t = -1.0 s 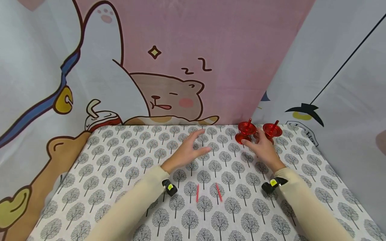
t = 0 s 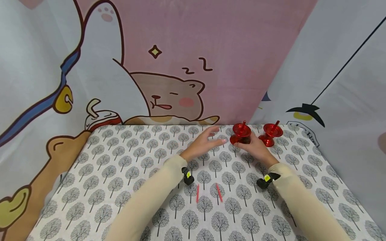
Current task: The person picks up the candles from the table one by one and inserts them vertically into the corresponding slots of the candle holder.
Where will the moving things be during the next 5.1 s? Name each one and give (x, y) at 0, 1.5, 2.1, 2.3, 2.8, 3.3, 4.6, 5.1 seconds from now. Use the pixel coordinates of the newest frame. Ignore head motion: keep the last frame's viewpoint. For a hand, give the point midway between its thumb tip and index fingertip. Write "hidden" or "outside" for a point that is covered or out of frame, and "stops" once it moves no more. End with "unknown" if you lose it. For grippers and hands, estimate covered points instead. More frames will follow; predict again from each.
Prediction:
red candle holder: (241, 133) (221, 143) (214, 150) (213, 153) (211, 160) (209, 164) stops
left hand: (227, 132) (223, 140) (216, 148) (214, 151) (212, 157) (211, 160) stops
right hand: (242, 137) (226, 149) (220, 158) (219, 161) (219, 167) (218, 172) (227, 197) (229, 196)

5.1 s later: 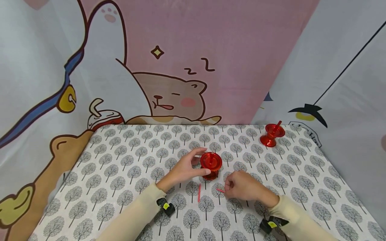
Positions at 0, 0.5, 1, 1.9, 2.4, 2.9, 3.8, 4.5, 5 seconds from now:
thin red candle: (221, 191) (224, 183) (233, 169) (225, 153) (218, 146) (215, 147) stops
right hand: (231, 196) (234, 188) (239, 174) (228, 155) (221, 148) (220, 148) stops

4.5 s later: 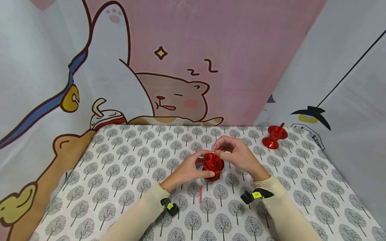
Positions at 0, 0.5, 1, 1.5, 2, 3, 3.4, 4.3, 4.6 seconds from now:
red candle holder: (213, 165) (213, 166) (213, 166) (213, 165) (213, 166) (212, 164) (206, 160) (196, 153) (196, 153)
thin red candle: (216, 149) (216, 149) (216, 149) (216, 149) (216, 150) (214, 149) (207, 145) (196, 137) (196, 138)
left hand: (218, 163) (218, 163) (218, 163) (218, 163) (218, 162) (216, 162) (210, 158) (200, 150) (200, 149)
right hand: (220, 152) (221, 152) (221, 153) (220, 153) (221, 158) (220, 166) (215, 162) (207, 157) (208, 156)

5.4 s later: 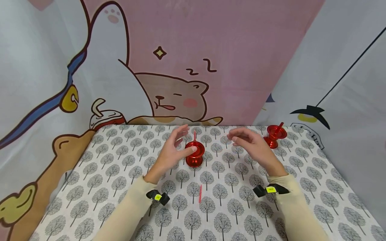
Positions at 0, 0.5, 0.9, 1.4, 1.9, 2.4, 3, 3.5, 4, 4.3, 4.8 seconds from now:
red candle holder: (275, 135) (275, 135) (275, 135) (275, 135) (275, 135) (276, 135) (268, 139) (261, 143) (254, 148) (249, 151) (242, 155)
left hand: (196, 136) (203, 135) (226, 148) (237, 146) (241, 146) (246, 144) (250, 143) (251, 142) (252, 145) (250, 146) (244, 151)
right hand: (236, 137) (267, 132) (283, 135) (293, 131) (284, 131) (281, 131) (274, 135) (265, 140) (258, 145) (254, 147) (246, 152)

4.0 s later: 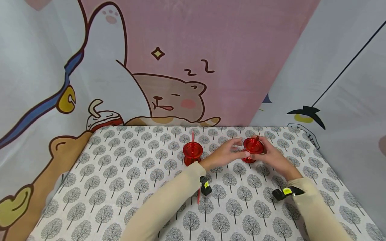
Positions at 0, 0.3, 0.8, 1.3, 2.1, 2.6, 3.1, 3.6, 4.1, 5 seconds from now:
red candle holder: (252, 148) (247, 151) (240, 155) (234, 160) (222, 164) stops
thin red candle: (198, 196) (198, 196) (198, 196) (198, 196) (198, 196) (198, 196) (198, 196) (198, 196) (201, 194) (206, 193)
left hand: (250, 145) (248, 146) (242, 151) (234, 156) (223, 161) (222, 161) (221, 160) (219, 159) stops
right hand: (255, 145) (252, 147) (244, 152) (237, 156) (227, 161) (238, 181) (220, 198) (205, 197) (204, 195) (210, 194)

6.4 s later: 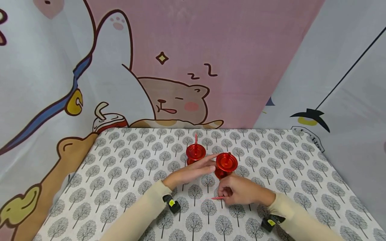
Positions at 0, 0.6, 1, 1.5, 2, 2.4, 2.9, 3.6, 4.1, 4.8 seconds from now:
thin red candle: (219, 198) (236, 188) (247, 174) (248, 161) (241, 151) (237, 147) (233, 147) (231, 147) stops
left hand: (221, 160) (223, 162) (226, 162) (230, 161) stops
right hand: (229, 201) (245, 193) (253, 182) (254, 166) (247, 155) (241, 149) (237, 149) (235, 150) stops

